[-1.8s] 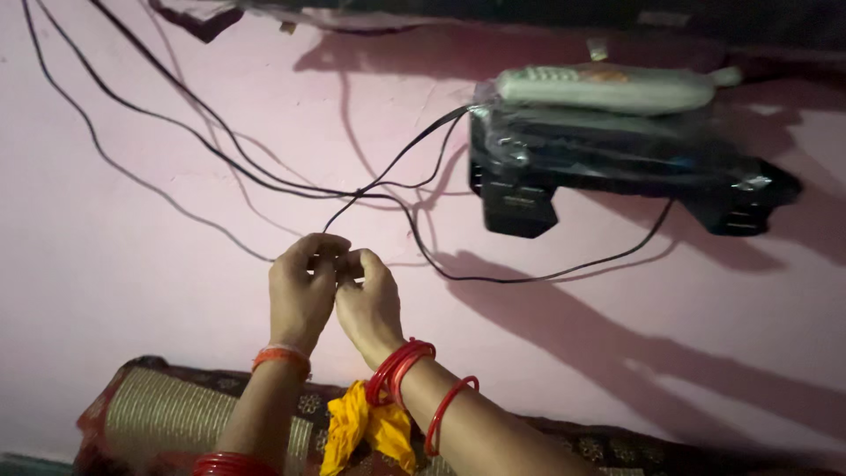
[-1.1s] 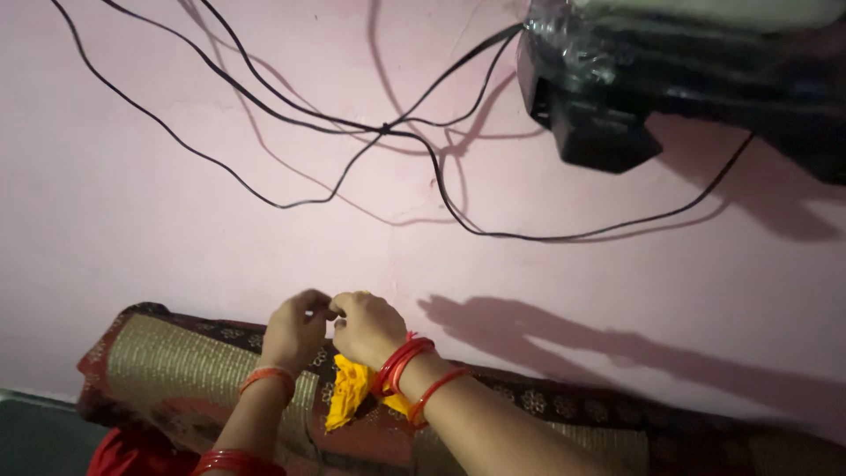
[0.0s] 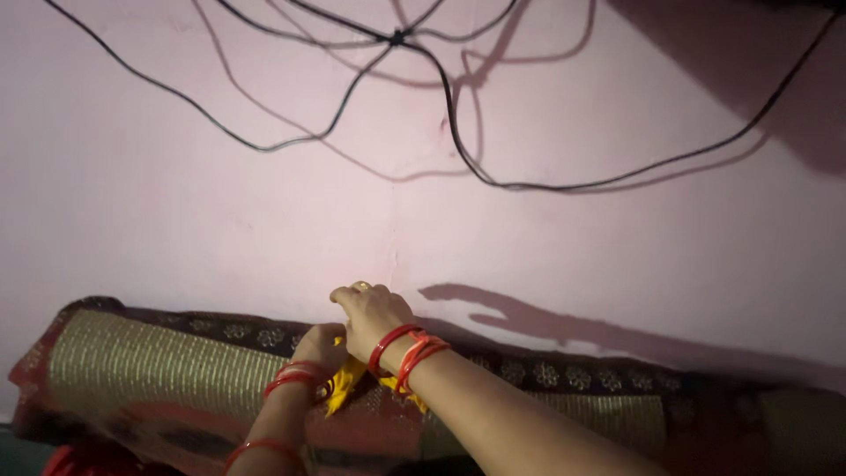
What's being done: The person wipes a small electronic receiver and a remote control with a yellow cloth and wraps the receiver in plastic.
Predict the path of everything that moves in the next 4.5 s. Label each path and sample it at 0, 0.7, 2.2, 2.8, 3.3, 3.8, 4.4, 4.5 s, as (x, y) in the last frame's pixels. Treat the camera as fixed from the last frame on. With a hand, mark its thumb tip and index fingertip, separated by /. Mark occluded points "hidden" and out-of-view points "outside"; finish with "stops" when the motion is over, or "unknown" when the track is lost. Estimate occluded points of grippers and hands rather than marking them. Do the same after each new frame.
yellow cloth: (346, 381) (82, 326) outside outside outside outside outside outside
thin black adapter cable: (262, 149) (115, 172) outside outside outside outside outside outside
left hand: (355, 343)/(351, 333) (190, 235)/(192, 207) outside outside outside outside outside outside
right hand: (353, 325)/(338, 299) (197, 249)/(169, 178) (21, 77)/(39, 73) outside outside outside outside/(5, 63) outside/(34, 74)

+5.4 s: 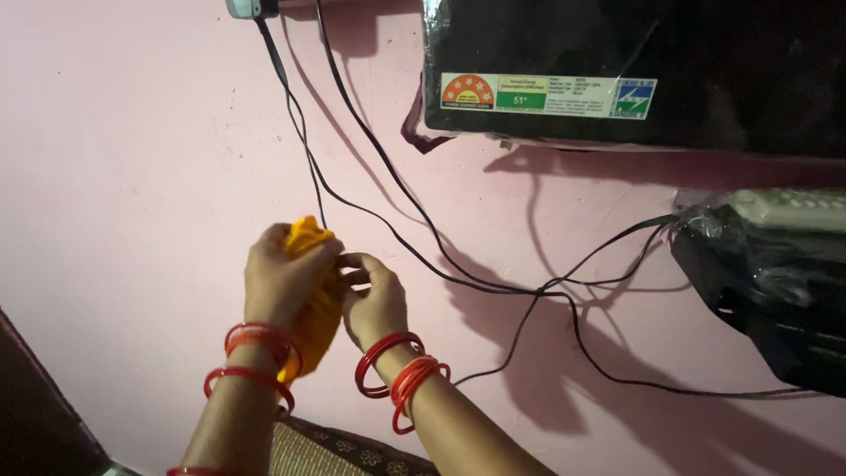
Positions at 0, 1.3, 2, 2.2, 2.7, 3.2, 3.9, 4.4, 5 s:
yellow cloth: (315, 307) (316, 306) (328, 324) (318, 308) (326, 324) (335, 338) (343, 337) (348, 342) (359, 346)
thin black adapter cable: (340, 267) (338, 274) (349, 285) (344, 289) (349, 286) (354, 292) (367, 299) (369, 297) (378, 292)
left hand: (334, 242)/(309, 236) (332, 250)/(310, 236) (338, 254)/(318, 246) (325, 241)/(302, 232) (333, 253)/(310, 247) (339, 263)/(320, 258) (345, 264)/(327, 257) (351, 266)/(324, 262) (358, 270)/(334, 265)
right hand: (339, 283)/(338, 263) (336, 306)/(334, 273) (347, 288)/(348, 285) (344, 299)/(346, 296) (350, 294)/(354, 290) (355, 296)/(357, 296) (357, 303)/(364, 302) (365, 296)/(370, 297) (379, 299)/(380, 299)

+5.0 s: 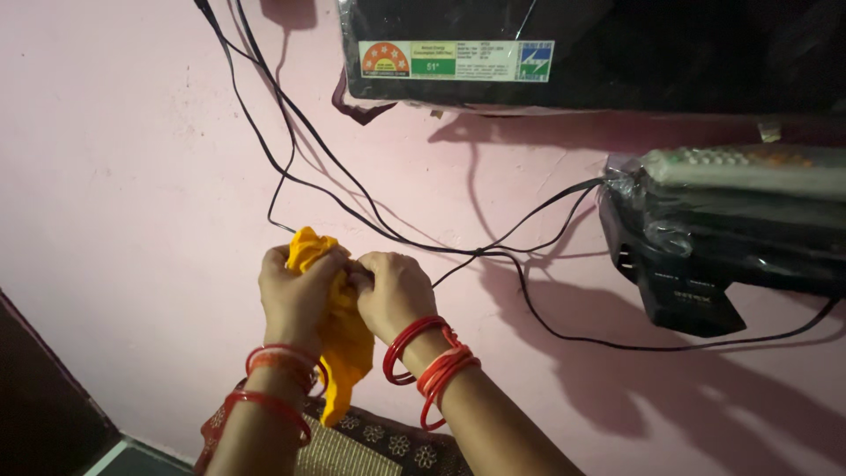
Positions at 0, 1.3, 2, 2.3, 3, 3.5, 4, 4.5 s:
yellow cloth: (341, 324) (267, 123) (237, 64) (259, 77) outside (253, 52) (294, 126) (344, 187)
thin black adapter cable: (353, 268) (330, 244) stops
thick black power cord: (460, 251) (328, 121) (329, 81) (329, 76) (323, 56) (335, 95) (365, 163) (382, 202)
left hand: (335, 250)/(312, 247) (278, 142)/(279, 97) (254, 99)/(267, 46) (282, 106)/(292, 66) outside (268, 84)/(281, 44) (307, 157)/(327, 117) (351, 219)/(371, 184)
right hand: (358, 277)/(359, 277) (325, 160)/(332, 141) (320, 118)/(313, 130) (321, 112)/(314, 122) (328, 110)/(319, 120) (330, 131)/(327, 122) (360, 192)/(357, 173) (379, 224)/(374, 200)

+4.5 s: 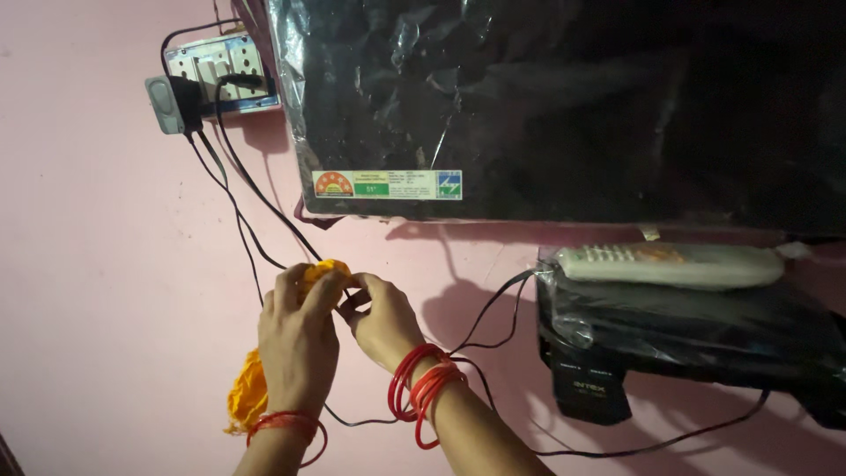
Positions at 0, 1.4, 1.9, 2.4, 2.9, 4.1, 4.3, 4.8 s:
yellow cloth: (317, 278) (383, 389) (396, 330) (403, 351) (396, 385) (536, 455) (538, 464) outside
thick black power cord: (349, 295) (407, 325) (421, 284) (427, 301) (433, 322) (562, 404) (566, 414) (580, 422)
left hand: (323, 305)/(341, 275) (372, 320)/(363, 308) (379, 273)/(385, 252) (378, 285)/(374, 296) (376, 313)/(389, 340) (539, 395)/(546, 377) (548, 409)/(558, 389) (573, 416)/(568, 378)
right hand: (348, 308)/(344, 286) (434, 342)/(417, 324) (444, 330)/(439, 290) (448, 328)/(441, 305) (452, 339)/(447, 304) (580, 415)/(570, 394) (578, 420)/(578, 408) (583, 427)/(600, 396)

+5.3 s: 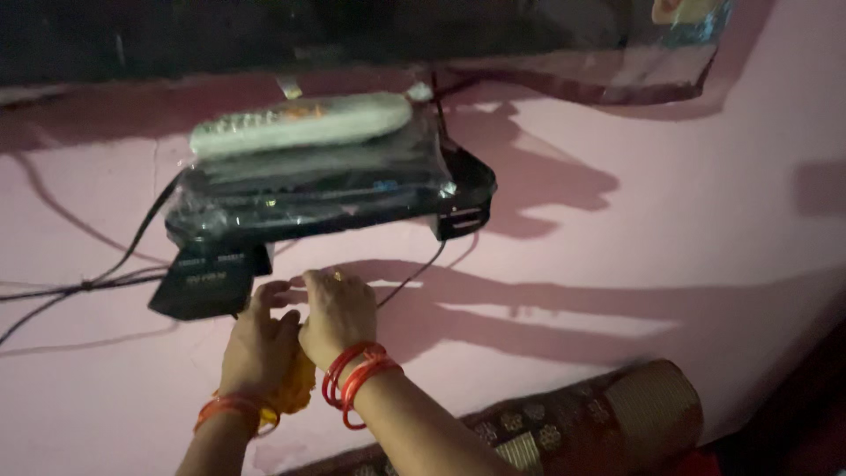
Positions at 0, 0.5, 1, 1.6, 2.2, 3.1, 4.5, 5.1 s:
yellow cloth: (296, 377) (303, 348) (293, 370) (306, 368) (319, 391) (385, 385) (469, 338) (497, 326)
thick black power cord: (301, 317) (319, 304) (301, 318) (312, 323) (307, 335) (368, 306) (454, 217) (453, 183)
left hand: (293, 315)/(284, 288) (305, 325)/(295, 302) (294, 302)/(291, 292) (301, 306)/(281, 285) (299, 347)/(299, 331) (394, 323)/(372, 284) (461, 286)/(449, 254) (488, 281)/(489, 263)
right hand: (307, 310)/(301, 284) (322, 304)/(323, 290) (307, 301)/(318, 281) (320, 315)/(334, 299) (335, 320)/(324, 314) (379, 297)/(375, 287) (457, 201)/(457, 211) (462, 176)/(452, 183)

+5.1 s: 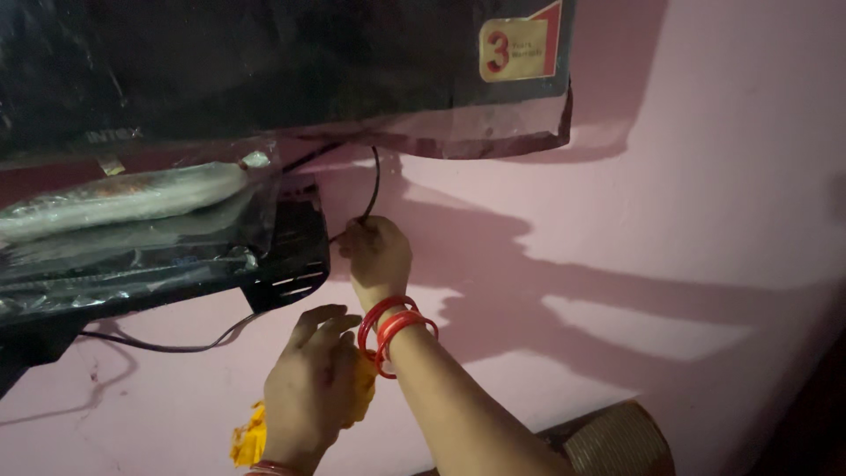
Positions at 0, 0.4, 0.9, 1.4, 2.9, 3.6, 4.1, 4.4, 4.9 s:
yellow cloth: (354, 390) (252, 406) (356, 358) (338, 334) (290, 357) (165, 385) (19, 441) outside outside
thick black power cord: (346, 233) (342, 221) (347, 205) (336, 213) (324, 274) (244, 332) (117, 370) (86, 377) (46, 395)
left hand: (347, 341)/(354, 320) (360, 318)/(360, 292) (346, 316)/(330, 301) (313, 299)/(308, 280) (258, 324)/(258, 304) (114, 356)/(116, 334) outside outside outside
right hand: (354, 225)/(347, 232) (339, 232)/(337, 225) (339, 212)/(336, 213) (344, 207)/(333, 210) (331, 272)/(329, 271) (210, 332)/(193, 336) (100, 331)/(72, 354) (79, 318)/(14, 346) (93, 307)/(35, 308)

